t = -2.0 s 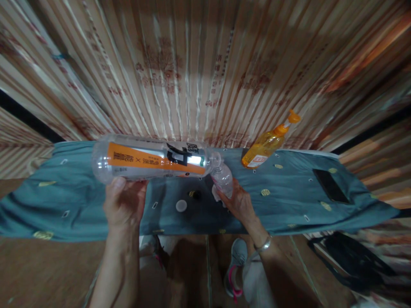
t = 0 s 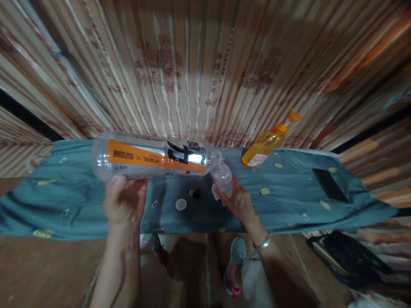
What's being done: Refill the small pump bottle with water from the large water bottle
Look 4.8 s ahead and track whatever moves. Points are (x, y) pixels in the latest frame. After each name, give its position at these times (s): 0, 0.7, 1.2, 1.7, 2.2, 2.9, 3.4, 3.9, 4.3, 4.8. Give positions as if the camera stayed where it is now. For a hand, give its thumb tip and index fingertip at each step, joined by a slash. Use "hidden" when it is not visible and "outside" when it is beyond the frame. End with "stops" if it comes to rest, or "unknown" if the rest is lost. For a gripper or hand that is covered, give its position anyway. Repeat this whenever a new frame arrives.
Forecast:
left hand: (127, 172)/(126, 176) (127, 172)/(115, 152) (128, 173)/(110, 143) (126, 174)/(111, 149) (127, 175)/(105, 144) (127, 173)/(106, 142) (128, 174)/(111, 147) (128, 173)/(108, 143) (128, 174)/(113, 152) (129, 172)/(104, 139)

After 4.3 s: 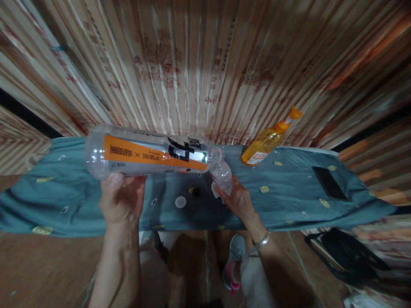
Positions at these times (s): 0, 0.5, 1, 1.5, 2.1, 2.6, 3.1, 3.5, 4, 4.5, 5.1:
left hand: (125, 172)/(111, 149) (126, 170)/(101, 136) (125, 172)/(107, 139) (126, 172)/(103, 133) (126, 172)/(100, 136) (127, 171)/(111, 138) (129, 169)/(109, 131) (131, 167)/(104, 126) (132, 168)/(118, 134) (134, 171)/(126, 140) (129, 163)/(122, 136)

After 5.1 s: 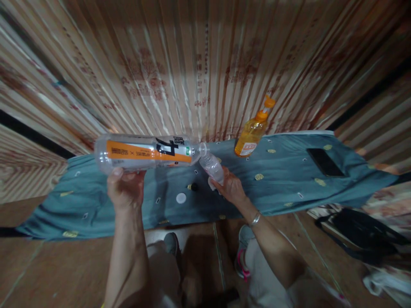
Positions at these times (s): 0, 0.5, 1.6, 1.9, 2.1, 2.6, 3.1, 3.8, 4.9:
left hand: (125, 166)/(118, 147) (124, 161)/(116, 139) (126, 161)/(114, 137) (127, 160)/(118, 138) (127, 161)/(123, 145) (127, 162)/(129, 167) (127, 163)/(123, 151) (126, 163)/(127, 160) (129, 163)/(114, 133)

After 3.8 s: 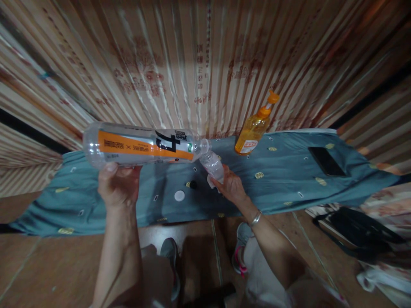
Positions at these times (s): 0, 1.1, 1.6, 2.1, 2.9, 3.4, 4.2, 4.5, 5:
large clear water bottle with orange label: (144, 145) (144, 145) (143, 145) (144, 144) (152, 147) (144, 146) stops
left hand: (119, 161)/(121, 157) (122, 161)/(106, 128) (123, 161)/(113, 133) (122, 161)/(114, 137) (126, 160)/(118, 139) (116, 160)/(113, 138) (115, 160)/(118, 152) (115, 159)/(105, 132) (119, 160)/(100, 127)

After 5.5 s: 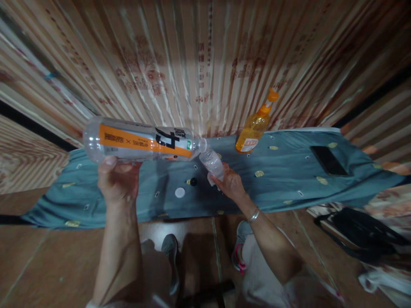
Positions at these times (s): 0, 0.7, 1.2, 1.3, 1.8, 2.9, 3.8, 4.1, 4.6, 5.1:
left hand: (120, 156)/(110, 128) (122, 154)/(103, 120) (122, 153)/(103, 120) (121, 154)/(99, 120) (121, 153)/(97, 119) (121, 155)/(95, 115) (121, 155)/(91, 110) (121, 155)/(91, 111) (121, 152)/(98, 115) (121, 152)/(92, 112)

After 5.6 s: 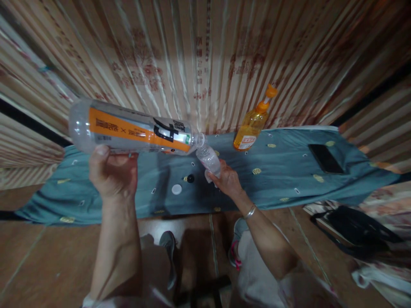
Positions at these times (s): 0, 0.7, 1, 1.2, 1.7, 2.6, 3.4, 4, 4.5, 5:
left hand: (112, 144)/(91, 108) (111, 145)/(98, 111) (111, 146)/(98, 111) (111, 147)/(99, 113) (114, 146)/(108, 124) (142, 145)/(106, 117) (147, 148)/(106, 118) (148, 146)/(110, 125) (148, 145)/(114, 126) (148, 144)/(117, 121)

